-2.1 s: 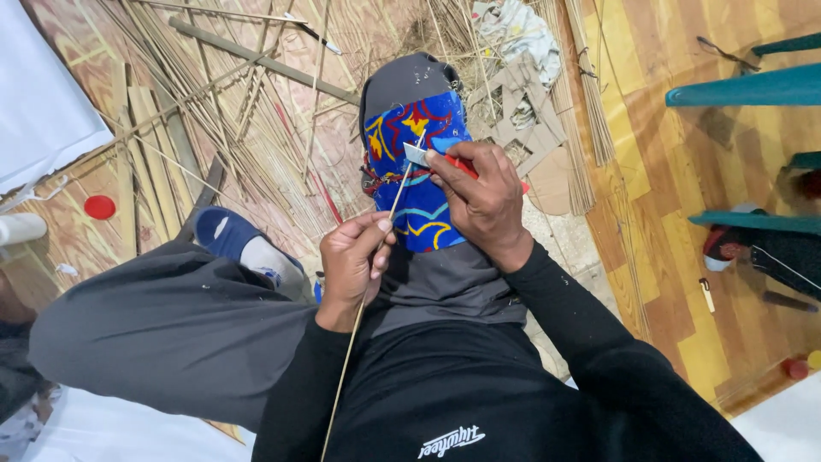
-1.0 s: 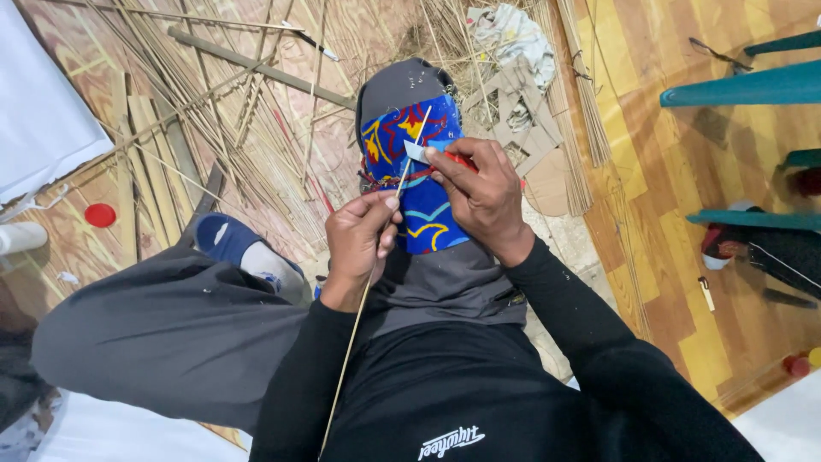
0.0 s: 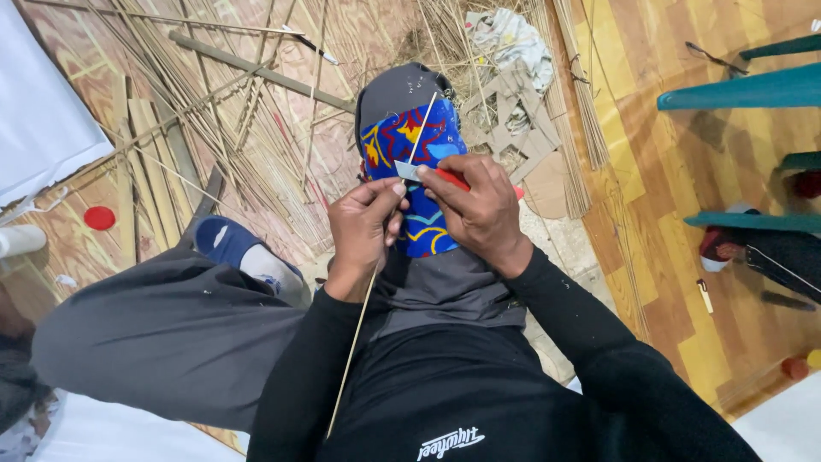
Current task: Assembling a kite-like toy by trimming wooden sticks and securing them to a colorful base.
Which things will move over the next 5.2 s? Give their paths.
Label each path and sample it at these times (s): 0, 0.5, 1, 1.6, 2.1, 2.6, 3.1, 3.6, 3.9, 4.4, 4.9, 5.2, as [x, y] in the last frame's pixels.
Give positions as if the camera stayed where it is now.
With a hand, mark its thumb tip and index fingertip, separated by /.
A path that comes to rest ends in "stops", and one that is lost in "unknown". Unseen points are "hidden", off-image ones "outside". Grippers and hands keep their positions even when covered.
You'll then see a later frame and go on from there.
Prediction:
thin bamboo stick: [377, 263] [351, 316] [380, 255] [355, 314] [381, 252] [357, 311] [380, 253] [363, 291] [351, 310] [382, 269] [363, 302] [356, 319]
red utility knife: [454, 181] [458, 169] [458, 172] [459, 165] [458, 168] [460, 165] [456, 171] [459, 167] [461, 163] [457, 189] [459, 179] [464, 174]
left hand: [397, 186]/[396, 180] [373, 241]/[372, 233] [400, 176]/[402, 171] [374, 238]/[377, 230] [401, 173]/[402, 166] [380, 232]/[380, 224] [399, 175]/[399, 168] [389, 211]/[389, 203] [368, 244]/[370, 235] [405, 192]/[404, 187] [388, 226]/[390, 218] [377, 237]/[376, 229]
right hand: [424, 185]/[416, 170] [426, 175]/[419, 158] [430, 180]/[422, 163] [428, 174]/[421, 154] [428, 177]/[422, 159] [428, 174]/[423, 154] [427, 181]/[420, 164] [427, 173]/[422, 155] [431, 171]/[424, 151] [427, 195]/[421, 178] [429, 185]/[422, 166] [435, 183]/[430, 163]

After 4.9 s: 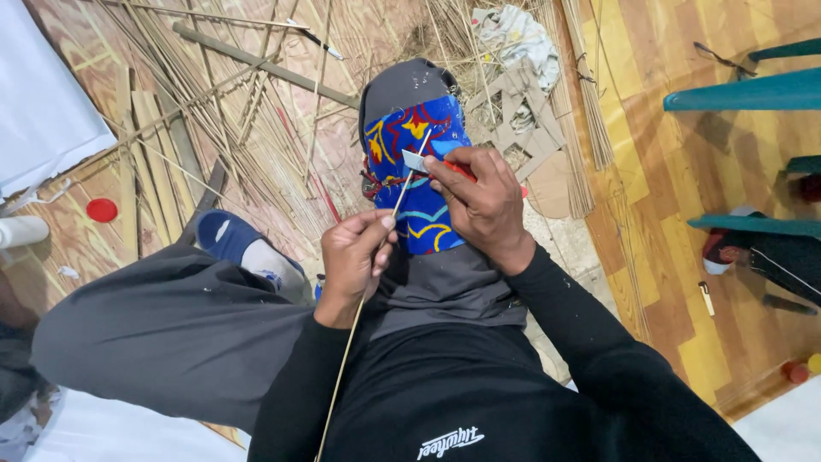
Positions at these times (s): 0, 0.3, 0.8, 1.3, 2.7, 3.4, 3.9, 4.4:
thin bamboo stick: [363, 295] [356, 312] [374, 273] [354, 308] [373, 269] [404, 195] [423, 208] [421, 213]
red utility knife: [460, 172] [465, 167] [464, 168] [462, 161] [465, 152] [489, 151] [472, 185] [482, 168]
left hand: [389, 219]/[391, 212] [377, 231]/[377, 222] [398, 192]/[401, 185] [373, 234]/[374, 225] [394, 193]/[397, 186] [401, 205]/[403, 194] [421, 221]/[419, 212] [416, 219]/[418, 215]
right hand: [430, 178]/[423, 159] [436, 176]/[431, 156] [433, 173]/[427, 157] [434, 171]/[425, 151] [434, 159]/[428, 140] [495, 155]/[488, 137] [435, 186]/[439, 182] [448, 159]/[454, 161]

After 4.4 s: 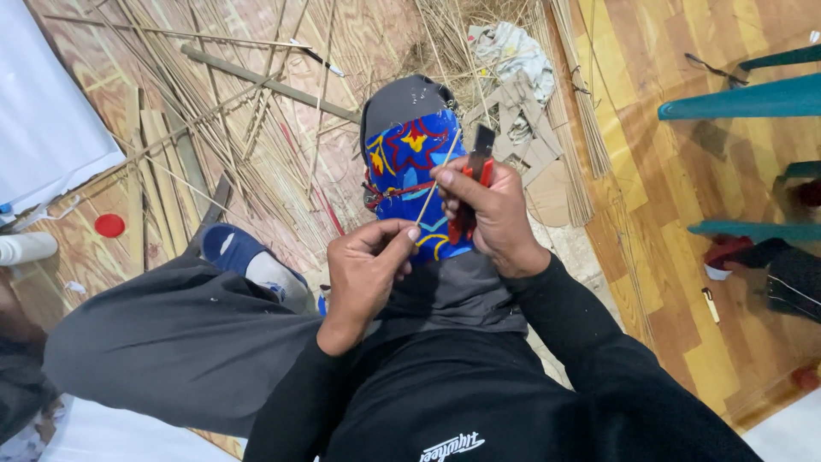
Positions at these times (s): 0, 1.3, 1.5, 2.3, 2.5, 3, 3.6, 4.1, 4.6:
thin bamboo stick: [417, 225] [413, 228] [416, 230] [419, 243] [422, 243] [428, 212] [417, 239] [409, 238] [392, 244]
red utility knife: [475, 180] [466, 176] [477, 163] [479, 175] [481, 176] [470, 193] [480, 181] [462, 196] [448, 183]
left hand: [412, 231]/[414, 227] [409, 236]/[409, 232] [411, 239]/[413, 234] [410, 250]/[414, 247] [414, 254]/[416, 247] [424, 219]/[425, 214] [413, 246]/[416, 239] [404, 241]/[407, 232] [387, 257]/[390, 245]
right hand: [442, 172]/[448, 174] [436, 175]/[436, 171] [452, 153]/[449, 149] [452, 181]/[452, 171] [453, 184]/[454, 176] [438, 200]/[436, 189] [453, 175]/[456, 174] [430, 197]/[434, 193] [418, 175]/[417, 171]

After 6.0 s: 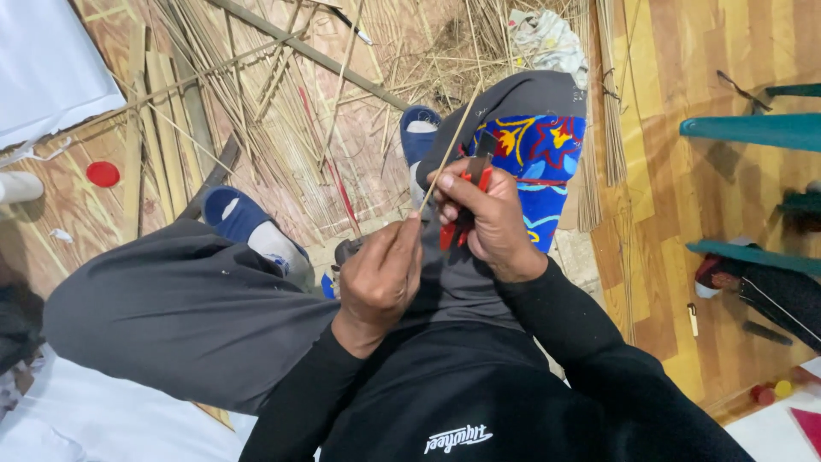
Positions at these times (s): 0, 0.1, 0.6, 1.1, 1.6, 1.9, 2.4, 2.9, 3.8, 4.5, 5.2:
thin bamboo stick: [421, 210] [423, 207] [435, 196] [436, 202] [410, 257] [440, 212] [439, 220] [443, 234] [453, 236] [457, 228] [464, 251]
red utility knife: [472, 185] [474, 180] [476, 189] [482, 192] [489, 189] [491, 189] [494, 187] [519, 179] [529, 181] [528, 183] [544, 189]
left hand: [417, 225]/[419, 212] [418, 225]/[421, 207] [431, 220]/[435, 199] [434, 215]/[441, 199] [426, 221]/[431, 204] [441, 221]/[446, 209] [441, 221]/[445, 213] [445, 237]/[446, 222] [448, 255]/[458, 237] [450, 247]/[458, 224] [468, 255]/[470, 241]
right hand: [443, 180]/[442, 182] [445, 178]/[446, 179] [447, 185]/[451, 187] [447, 192]/[454, 188] [455, 187]/[457, 183] [462, 183]/[464, 183] [471, 177]/[461, 176] [494, 164]/[485, 161] [511, 162]/[502, 157] [506, 161]/[499, 158] [531, 171]/[524, 168]

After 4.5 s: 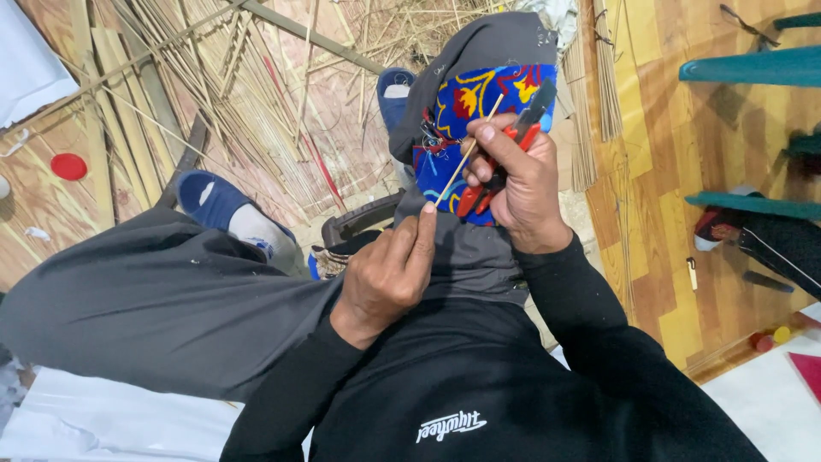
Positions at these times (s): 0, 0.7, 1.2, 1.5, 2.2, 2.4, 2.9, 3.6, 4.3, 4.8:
thin bamboo stick: [435, 207] [444, 230] [465, 214] [457, 215] [442, 225] [434, 225] [401, 188] [386, 218] [409, 196] [418, 179]
red utility knife: [511, 149] [529, 154] [540, 157] [535, 160] [511, 179] [524, 154] [454, 177] [441, 171] [471, 146] [476, 147]
left hand: [429, 227]/[435, 202] [447, 236]/[447, 221] [448, 234]/[468, 209] [447, 228]/[461, 211] [439, 229]/[443, 217] [424, 239]/[430, 224] [385, 228]/[386, 218] [380, 242]/[380, 229] [402, 213]/[407, 199] [409, 207]/[418, 178]
right hand: [484, 127]/[477, 124] [513, 134]/[506, 132] [523, 139]/[514, 137] [510, 146]/[503, 143] [480, 171]/[477, 166] [498, 136]/[492, 126] [421, 174]/[420, 164] [403, 166]/[410, 165] [436, 141]/[435, 145] [436, 145]/[440, 148]

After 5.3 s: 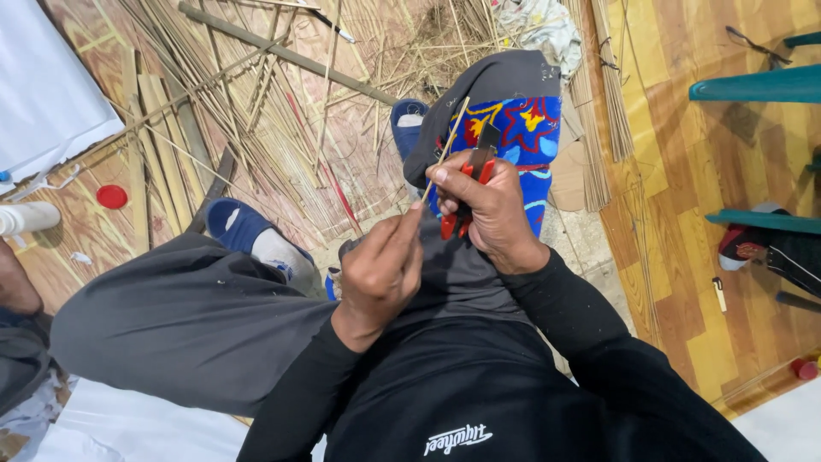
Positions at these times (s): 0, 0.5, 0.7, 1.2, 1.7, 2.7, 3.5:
thin bamboo stick: [422, 201] [399, 250] [416, 227] [429, 220] [424, 246] [403, 269] [410, 245]
red utility knife: [472, 177] [469, 179] [470, 181] [478, 185] [484, 184] [457, 204] [442, 226]
left hand: [412, 226]/[423, 201] [405, 229]/[410, 208] [418, 232]/[418, 212] [423, 238]/[430, 218] [426, 246]/[422, 232] [399, 277]/[405, 268] [393, 279]/[399, 267]
right hand: [436, 175]/[440, 179] [433, 173]/[441, 178] [442, 177]/[445, 181] [453, 188]/[443, 190] [463, 179]/[454, 183] [427, 208]/[428, 202] [413, 240]/[413, 230]

